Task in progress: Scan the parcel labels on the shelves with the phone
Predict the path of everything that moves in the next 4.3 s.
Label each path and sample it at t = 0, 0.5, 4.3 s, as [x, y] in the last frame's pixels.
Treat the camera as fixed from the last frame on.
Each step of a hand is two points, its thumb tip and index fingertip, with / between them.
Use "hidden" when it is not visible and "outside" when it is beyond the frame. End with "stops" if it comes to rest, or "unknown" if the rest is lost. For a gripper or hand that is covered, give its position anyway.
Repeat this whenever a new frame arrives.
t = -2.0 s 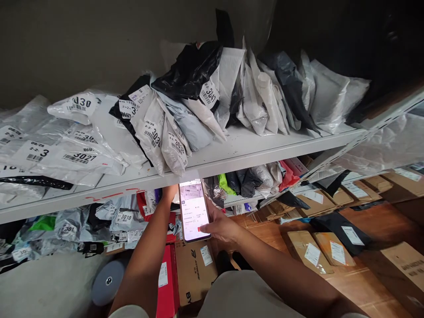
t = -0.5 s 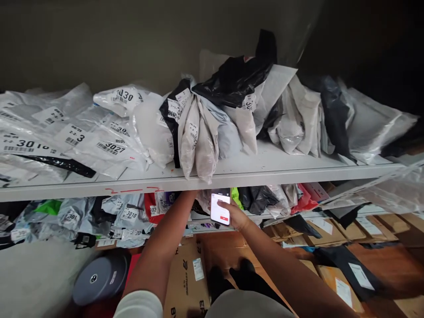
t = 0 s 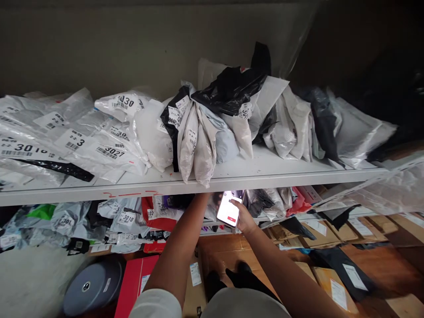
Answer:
smartphone: [230, 208] [230, 206] [227, 227]
white plastic mailer parcel: hidden [203, 206] [191, 198]
right hand: [228, 200]/[223, 198] [227, 195]/[222, 195] [243, 245]/[221, 219]

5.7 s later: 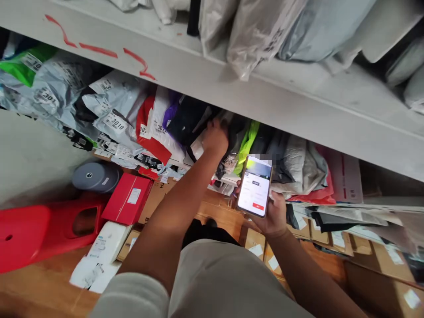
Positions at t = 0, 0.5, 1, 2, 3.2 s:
smartphone: [255, 185] [236, 168] [249, 169] [224, 155] [230, 153]
white plastic mailer parcel: [201, 146] [203, 152] [206, 157] [193, 147] [192, 145]
right hand: [267, 189]/[249, 176] [229, 173]/[234, 159] [242, 173]/[247, 158] [248, 146]/[227, 140] [221, 166]/[233, 143]

